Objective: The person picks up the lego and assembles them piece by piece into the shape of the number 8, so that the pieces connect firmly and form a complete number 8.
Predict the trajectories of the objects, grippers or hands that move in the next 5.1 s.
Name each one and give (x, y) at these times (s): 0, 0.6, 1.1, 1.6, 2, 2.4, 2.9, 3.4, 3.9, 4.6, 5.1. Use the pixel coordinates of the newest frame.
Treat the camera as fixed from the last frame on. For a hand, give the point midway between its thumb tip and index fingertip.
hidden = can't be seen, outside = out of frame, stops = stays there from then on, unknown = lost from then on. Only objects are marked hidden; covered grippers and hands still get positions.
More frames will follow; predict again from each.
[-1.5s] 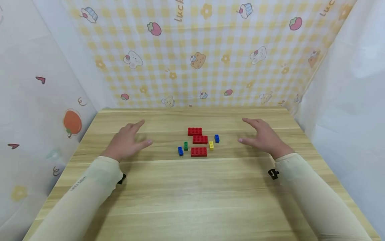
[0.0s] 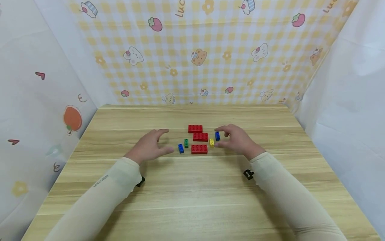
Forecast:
small blue lego brick: (180, 149) (180, 149) (180, 149) (180, 149) (181, 148) (181, 148) (181, 147) (187, 146) (191, 146) stops
left hand: (168, 140) (174, 146) (176, 146) (178, 148) (179, 149) (179, 150) (179, 148) (184, 147) (190, 147) (191, 147) (192, 145)
right hand: (213, 138) (206, 147) (204, 149) stops

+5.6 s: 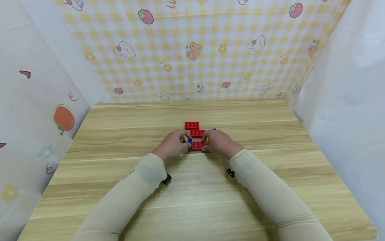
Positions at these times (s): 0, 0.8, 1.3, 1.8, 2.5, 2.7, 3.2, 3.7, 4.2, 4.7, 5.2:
small blue lego brick: (214, 129) (214, 129) (214, 129) (214, 129) (214, 132) (214, 132) (214, 132) (213, 131) (207, 135) (204, 139) (203, 141)
right hand: (201, 147) (201, 147) (202, 142) (208, 133) (213, 131) (213, 131) (212, 132) (212, 131) (206, 135) (202, 140) (201, 143)

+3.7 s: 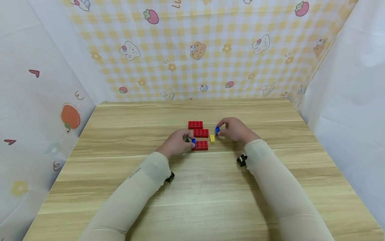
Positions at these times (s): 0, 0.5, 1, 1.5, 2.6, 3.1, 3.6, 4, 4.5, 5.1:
small blue lego brick: (217, 131) (211, 134) (208, 138) (207, 141) stops
right hand: (216, 131) (210, 135) (206, 139) (205, 143) (204, 144) (204, 144) (204, 144) (204, 143) (204, 132) (203, 130)

